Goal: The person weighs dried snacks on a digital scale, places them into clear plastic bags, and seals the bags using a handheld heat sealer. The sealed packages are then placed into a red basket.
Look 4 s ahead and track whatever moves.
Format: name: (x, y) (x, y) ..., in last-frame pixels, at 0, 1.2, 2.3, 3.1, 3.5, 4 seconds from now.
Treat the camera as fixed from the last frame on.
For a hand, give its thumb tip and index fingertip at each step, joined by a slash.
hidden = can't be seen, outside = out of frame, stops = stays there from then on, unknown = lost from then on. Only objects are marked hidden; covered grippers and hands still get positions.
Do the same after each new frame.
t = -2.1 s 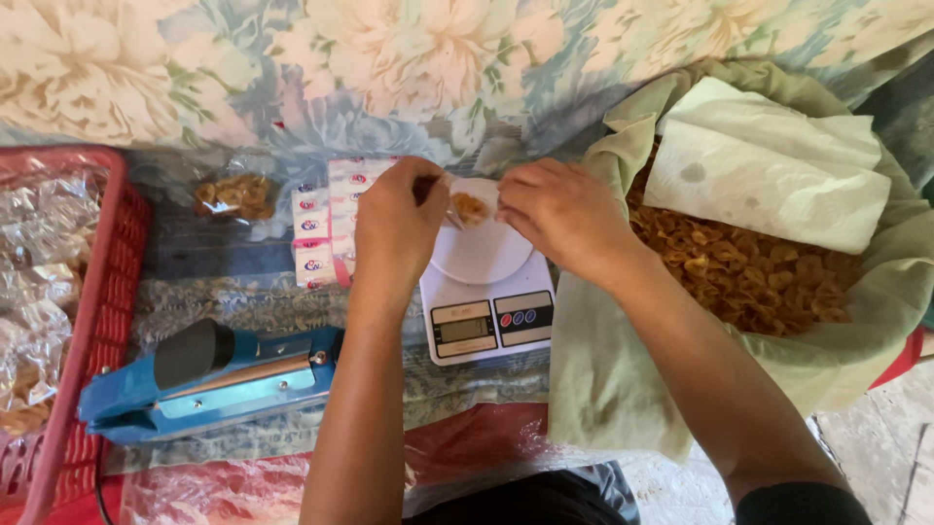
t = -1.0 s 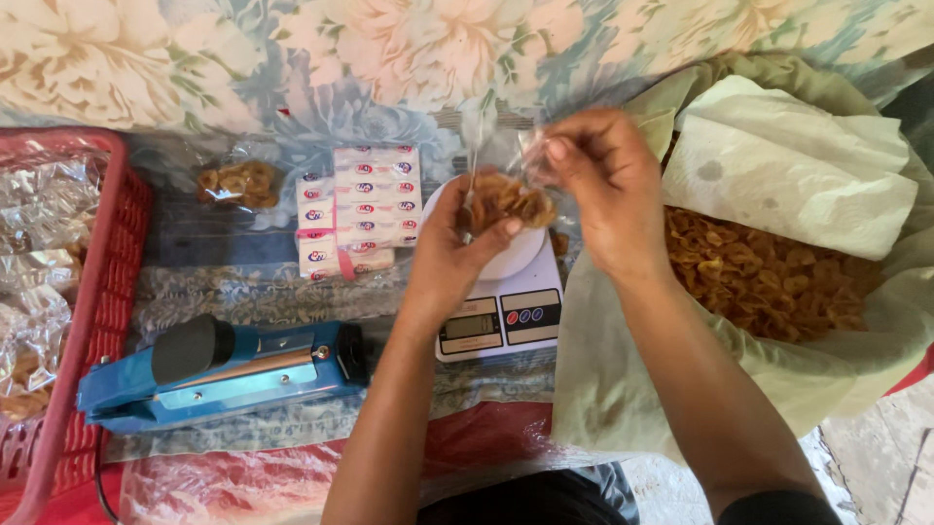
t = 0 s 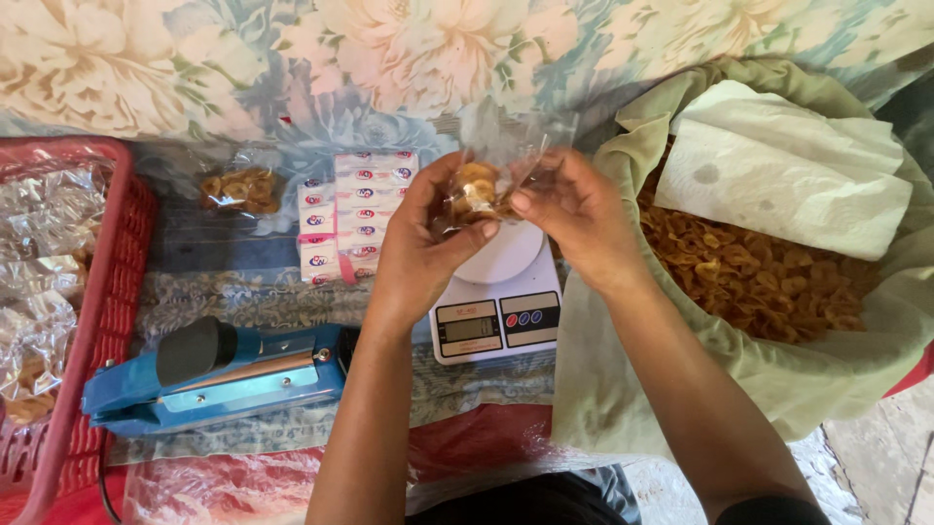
clear plastic bag of dried chips: (485, 187) (479, 207) (487, 217) stops
left hand: (492, 226)/(465, 156) (471, 207)/(466, 185) (476, 274)/(463, 227) (440, 231)/(421, 201) (450, 239)/(433, 209) (467, 238)/(452, 210)
right hand: (522, 197)/(526, 165) (506, 187)/(505, 179) (551, 240)/(537, 212) (732, 233)/(720, 225) (669, 266)/(671, 214) (704, 281)/(687, 216)

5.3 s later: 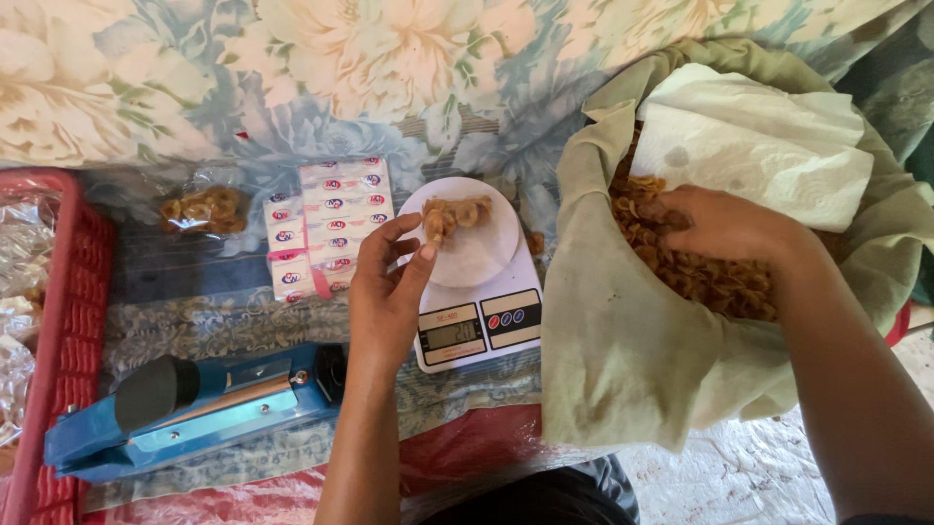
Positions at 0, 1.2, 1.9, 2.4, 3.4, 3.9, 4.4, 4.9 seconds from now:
clear plastic bag of dried chips: (457, 222) (457, 222) (449, 216) (444, 215) (447, 218) (447, 218) (438, 217) (446, 221)
left hand: (430, 251)/(412, 221) (457, 288)/(427, 243) (454, 248)/(442, 245) (462, 250)/(447, 238) (415, 242)/(400, 219) (422, 258)/(409, 235) stops
right hand: (668, 248)/(651, 210) (606, 236)/(598, 200) (480, 252)/(466, 234) (481, 255)/(477, 240) (700, 206)/(709, 200) (529, 266)/(533, 255) (466, 248)/(468, 245) (654, 221)/(646, 197)

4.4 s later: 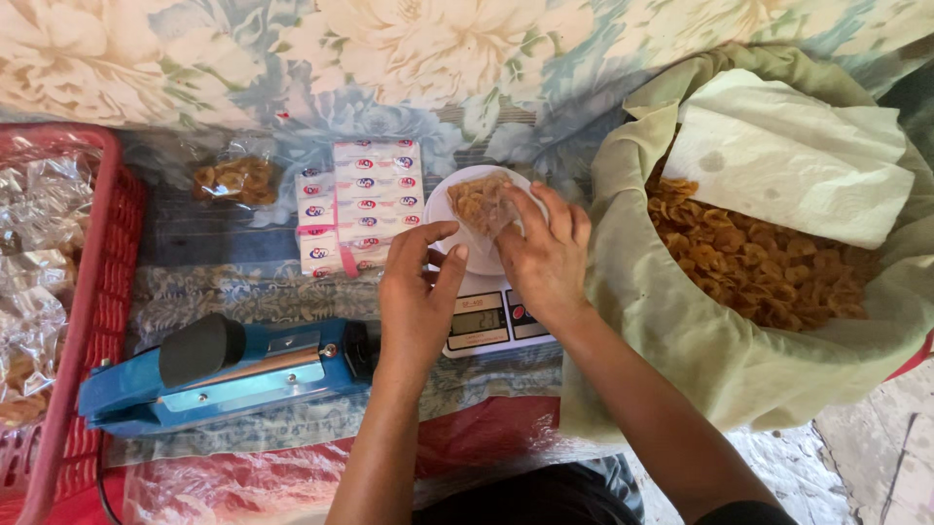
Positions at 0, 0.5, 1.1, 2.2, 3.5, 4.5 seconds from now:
clear plastic bag of dried chips: (483, 204) (491, 209) (491, 209) (484, 250) (482, 239) (487, 244)
left hand: (464, 252)/(455, 228) (465, 249)/(456, 224) (507, 267)/(462, 217) (440, 228)/(441, 214) (484, 271)/(472, 205) (496, 288)/(474, 219)
right hand: (504, 239)/(507, 235) (705, 228)/(699, 203) (600, 287)/(580, 263) (543, 238)/(535, 222) (525, 203)/(510, 201) (564, 187)/(538, 186)

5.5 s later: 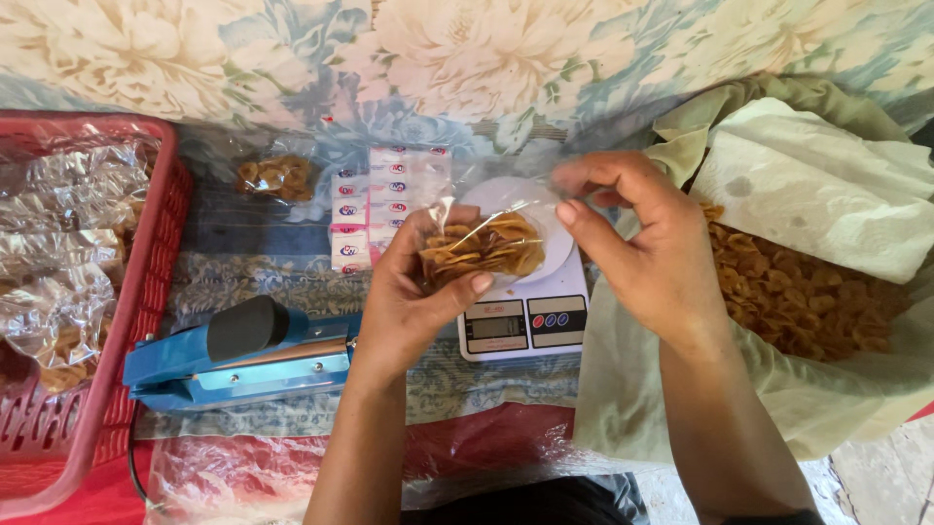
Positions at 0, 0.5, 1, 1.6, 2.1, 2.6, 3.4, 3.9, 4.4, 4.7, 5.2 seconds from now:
clear plastic bag of dried chips: (485, 241) (480, 235) (481, 238) (488, 237) (492, 237) (507, 246) (479, 218) (491, 246) (516, 275) (494, 287) (451, 343)
left hand: (489, 280)/(471, 219) (487, 265)/(471, 210) (479, 262)/(459, 210) (469, 232)/(472, 214) (472, 227)/(471, 214) (483, 225)/(485, 217) (438, 199)/(439, 196) (454, 213)/(435, 175) (529, 221)/(476, 215) (486, 211)/(465, 214) (378, 353)/(396, 363)
right hand: (561, 214)/(560, 178) (530, 230)/(528, 198) (531, 228)/(526, 211) (543, 214)/(532, 206) (557, 179)/(542, 170) (567, 184)/(555, 177) (518, 242)/(491, 201) (516, 238)/(491, 227) (532, 271)/(507, 248) (522, 269)/(487, 257) (466, 313)/(440, 321)

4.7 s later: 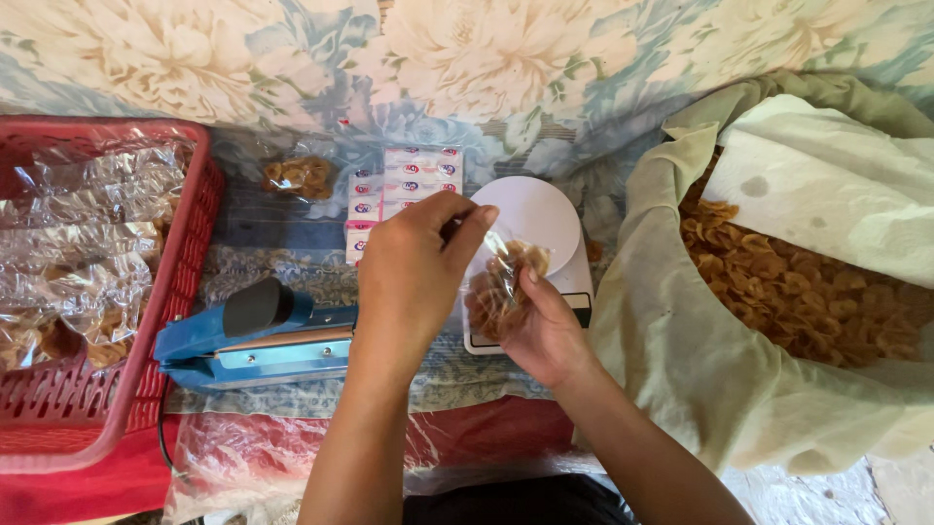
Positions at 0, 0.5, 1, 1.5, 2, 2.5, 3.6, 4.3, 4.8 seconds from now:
clear plastic bag of dried chips: (501, 284) (460, 339) (459, 335) (433, 297) (356, 300) (301, 318) (300, 304) stops
left hand: (491, 209)/(472, 212) (387, 345)/(406, 356) (406, 329)/(429, 343) (381, 301)/(410, 302) (320, 328)/(337, 326) (268, 367)/(282, 360) (287, 369)/(309, 366) (311, 367)/(332, 364) (302, 366)/(323, 365)
right hand: (531, 268)/(498, 256) (476, 311)/(451, 317) (479, 296)/(459, 305) (467, 319)/(468, 290) (393, 297)/(382, 281) (344, 356)/(326, 339) (346, 365)/(328, 356) (371, 382)/(348, 371) (369, 394)/(360, 374)

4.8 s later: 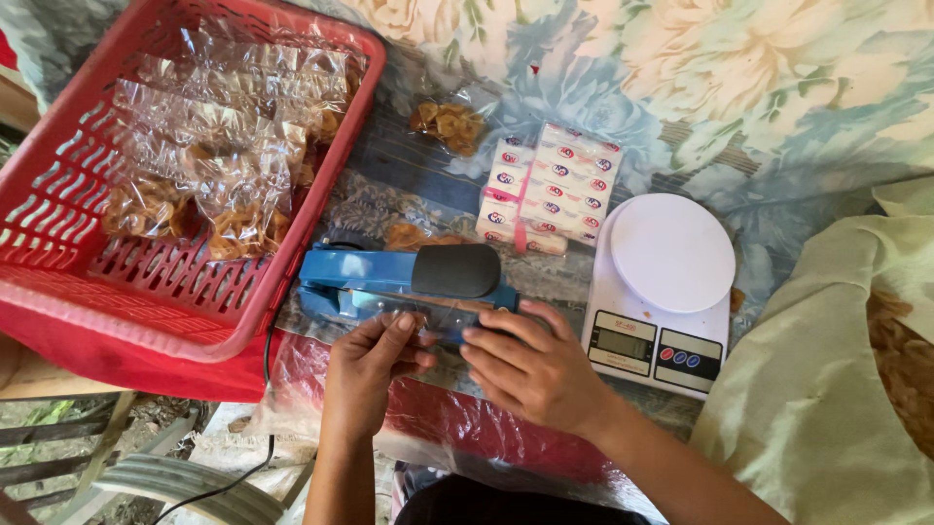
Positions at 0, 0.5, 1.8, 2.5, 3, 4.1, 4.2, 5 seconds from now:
clear plastic bag of dried chips: (426, 260) (421, 308) (418, 259) (418, 261) (419, 260) (418, 313) (414, 309) (416, 279)
right hand: (473, 373)/(470, 350) (375, 263)/(365, 221) (446, 285)/(431, 218) (457, 343)/(452, 325) (456, 345)/(445, 334) (348, 279)/(337, 211) (365, 283)/(357, 211) (403, 291)/(392, 232)

